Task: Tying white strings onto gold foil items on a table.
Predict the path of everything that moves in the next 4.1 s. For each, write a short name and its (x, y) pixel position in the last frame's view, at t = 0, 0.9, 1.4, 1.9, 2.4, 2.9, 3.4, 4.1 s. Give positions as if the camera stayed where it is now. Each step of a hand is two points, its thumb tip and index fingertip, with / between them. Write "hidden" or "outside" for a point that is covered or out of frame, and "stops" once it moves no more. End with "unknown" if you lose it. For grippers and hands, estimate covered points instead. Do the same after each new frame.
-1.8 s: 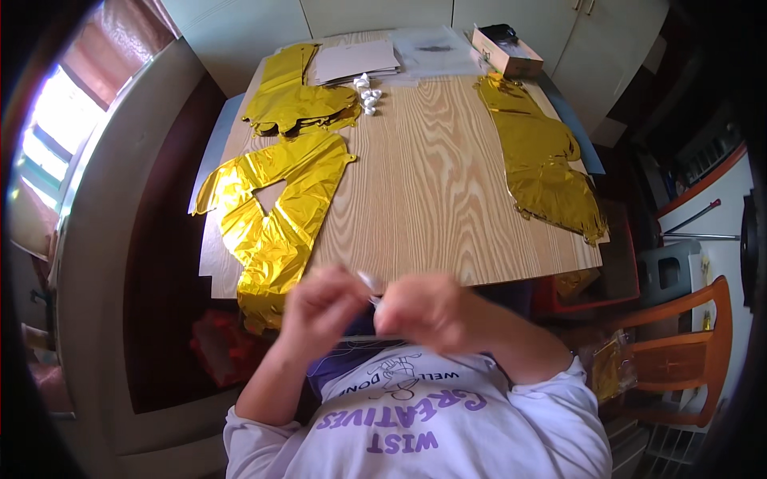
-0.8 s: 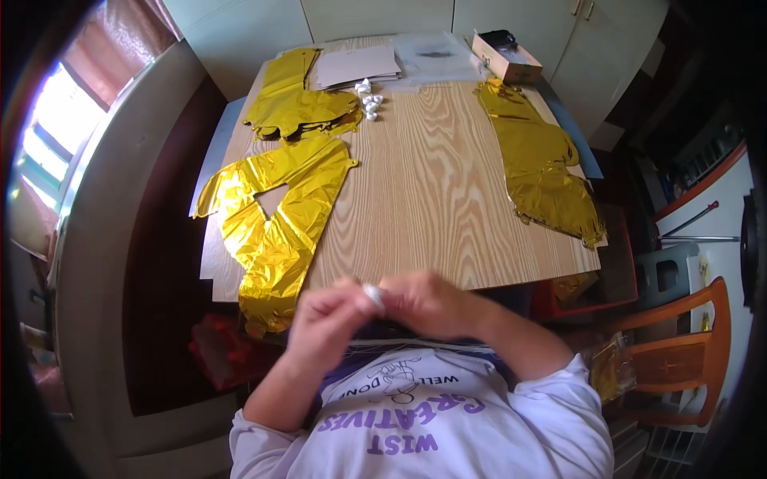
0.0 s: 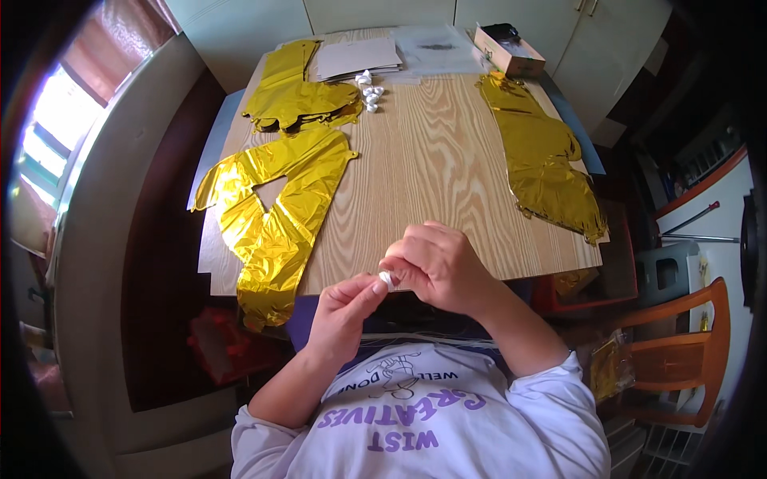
white ribbon string: (387, 279) (394, 289) (394, 140) (388, 97) stops
white ribbon string: hidden hidden hidden hidden hidden (355, 330) (359, 330) (376, 296)
left hand: (379, 284)/(393, 281) (377, 279)/(392, 286) (324, 237)/(334, 210) (335, 332)/(349, 313) (339, 338)/(340, 329) (336, 342)/(336, 329) (342, 328)/(341, 319) (366, 334)/(360, 303)
right hand: (389, 264)/(397, 261) (405, 298)/(403, 284) (395, 140)/(400, 143) (400, 91)/(404, 92) (406, 329)/(407, 325) (370, 318)/(374, 318) (373, 316)/(374, 320) (381, 288)/(388, 291)

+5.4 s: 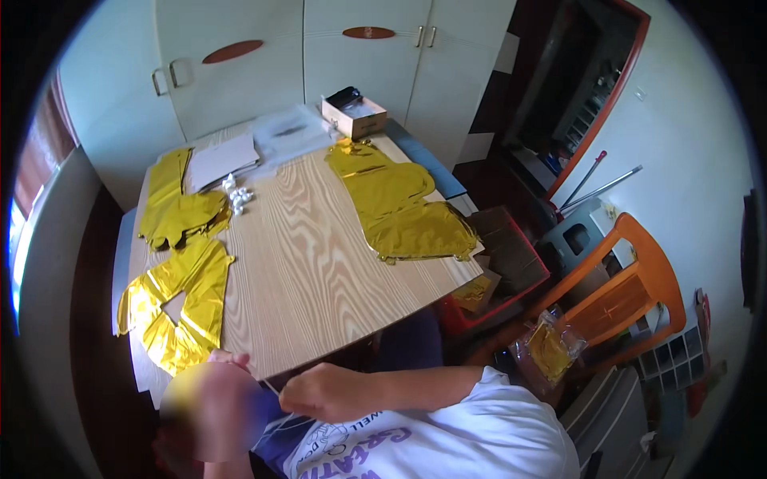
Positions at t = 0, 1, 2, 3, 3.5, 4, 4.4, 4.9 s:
white ribbon string: (271, 387) (267, 380) (258, 352) (277, 378) (262, 361) (249, 344) (286, 372) (276, 358)
left hand: (236, 363)/(247, 360) (277, 400)/(275, 400) (266, 353)/(268, 349) (281, 386)/(292, 385) (289, 383)/(303, 380) (257, 355)/(264, 353) (288, 381)/(296, 373) (286, 368)/(297, 363)
right hand: (291, 407)/(290, 403) (270, 379)/(283, 376) (288, 392)/(298, 387) (277, 351)/(284, 351) (278, 357)/(286, 354) (279, 378)/(289, 374) (272, 340)/(281, 341) (277, 348)/(287, 350)

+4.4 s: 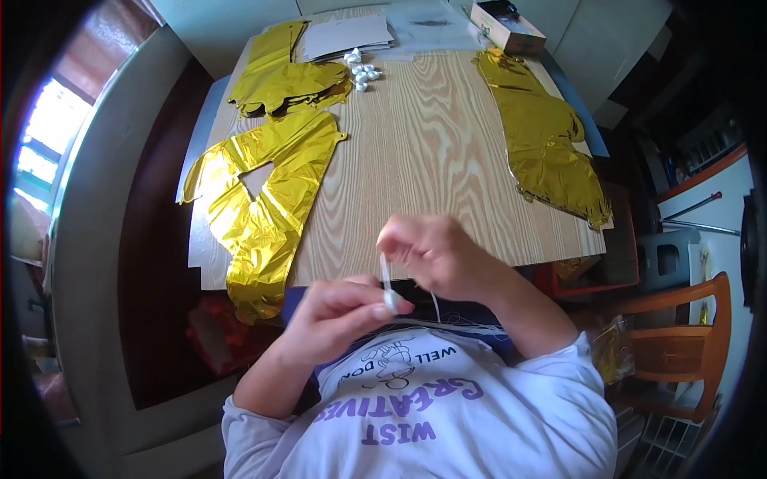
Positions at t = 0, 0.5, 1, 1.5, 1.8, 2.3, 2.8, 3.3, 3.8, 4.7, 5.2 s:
white ribbon string: (391, 299) (384, 278) (357, 253) (388, 273) (385, 280) (390, 302) (384, 297) (386, 113) (377, 82) stops
left hand: (384, 306)/(396, 298) (386, 287)/(399, 284) (351, 259)/(377, 250) (382, 293)/(394, 287) (378, 286)/(394, 285) (388, 307)/(398, 311) (385, 290)/(394, 300) (333, 228)/(349, 214) (341, 330)/(353, 319) (342, 350)/(344, 342) (348, 350)/(347, 345)
right hand: (382, 249)/(391, 252) (388, 263)/(398, 268) (367, 283)/(374, 279) (400, 287)/(414, 278) (402, 275)/(398, 286) (408, 307)/(397, 293) (402, 309)/(402, 291) (389, 117)/(393, 115) (413, 89)/(414, 82) (380, 342)/(374, 331) (380, 347)/(375, 336)

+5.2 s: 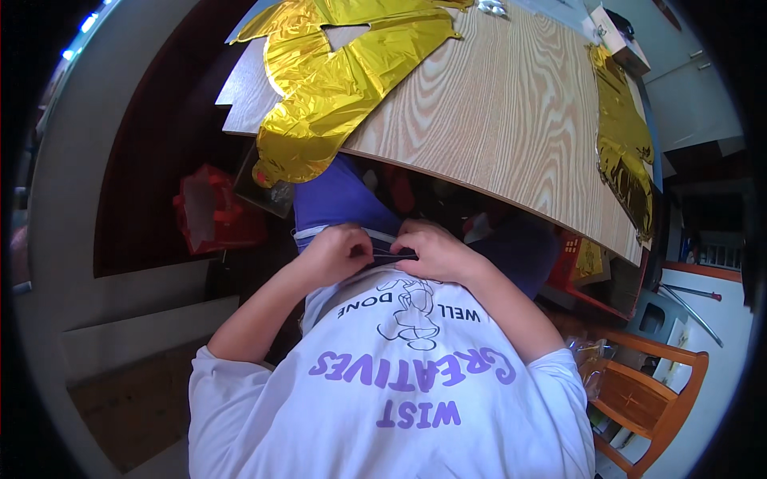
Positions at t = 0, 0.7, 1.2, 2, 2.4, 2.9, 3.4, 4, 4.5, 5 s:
white ribbon string: (383, 254) (420, 238) (450, 189) (445, 182) (425, 123) (455, 178) (431, 131) (436, 123) (409, 93) (447, 188)
left hand: (364, 257)/(366, 252) (419, 250)/(430, 213) (436, 196)/(447, 187) (431, 191)/(440, 178) (431, 140)/(453, 137) (441, 190)/(462, 176) (438, 184)/(465, 176) (428, 168)/(432, 163) (426, 150)/(439, 147) (446, 192)/(465, 188)
right hand: (402, 265)/(399, 252) (437, 239)/(437, 236) (451, 207)/(414, 187) (453, 184)/(445, 188) (437, 191)/(434, 190) (468, 237)/(475, 229) (470, 220)/(475, 215) (462, 219)/(466, 215) (461, 205)/(464, 207) (477, 179)/(480, 195)

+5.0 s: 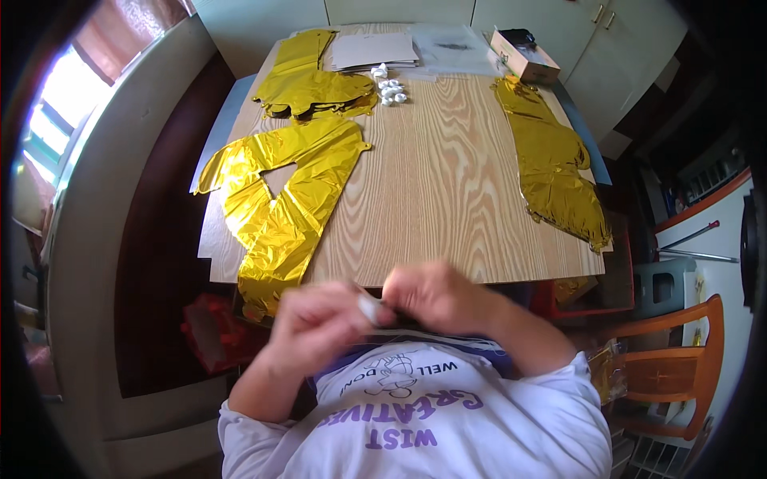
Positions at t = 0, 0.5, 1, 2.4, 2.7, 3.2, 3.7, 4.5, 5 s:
white ribbon string: (369, 310) (402, 327) (413, 319) (483, 224) (439, 218) (402, 224) (405, 218) (420, 266) (410, 123)
left hand: (369, 313)/(382, 306) (385, 332)/(397, 322) (392, 321)/(403, 317) (470, 240)/(479, 236) (431, 234)/(444, 230) (392, 229)/(413, 229) (398, 236)/(413, 234) (418, 262)/(429, 269) (336, 214)/(344, 200)
right hand: (388, 297)/(400, 302) (400, 288)/(408, 294) (397, 301)/(407, 302) (480, 225)/(487, 228) (452, 232)/(458, 228) (417, 237)/(397, 210) (416, 238)/(428, 228) (429, 263)/(436, 250) (405, 119)/(412, 125)

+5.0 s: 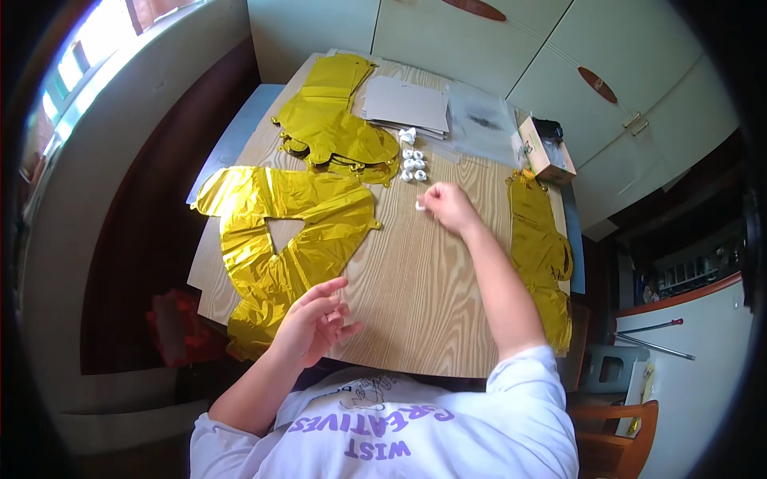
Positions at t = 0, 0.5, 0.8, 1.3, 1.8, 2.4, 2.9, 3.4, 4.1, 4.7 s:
white ribbon string: (421, 205) (415, 187) stops
white ribbon string: hidden hidden hidden (336, 379) (344, 406) (349, 409) (377, 404) (361, 410) (346, 376) (337, 357)
left hand: (336, 297)/(344, 280) (328, 381)/(339, 371) (304, 378)/(304, 368) (318, 384)/(320, 380) (337, 408)/(341, 398) (334, 414)/(339, 412) (354, 412)/(365, 414) (353, 416)/(365, 418) (352, 406)/(359, 398) (344, 390)/(353, 383)
right hand: (418, 197)/(422, 204) (439, 207)/(437, 204) (381, 398)/(380, 394) (359, 386)/(359, 378) (350, 409)/(351, 404) (359, 406)/(358, 402) (386, 395)/(394, 393) (373, 388)/(377, 384) (372, 411)/(373, 407) (369, 418)/(373, 412)

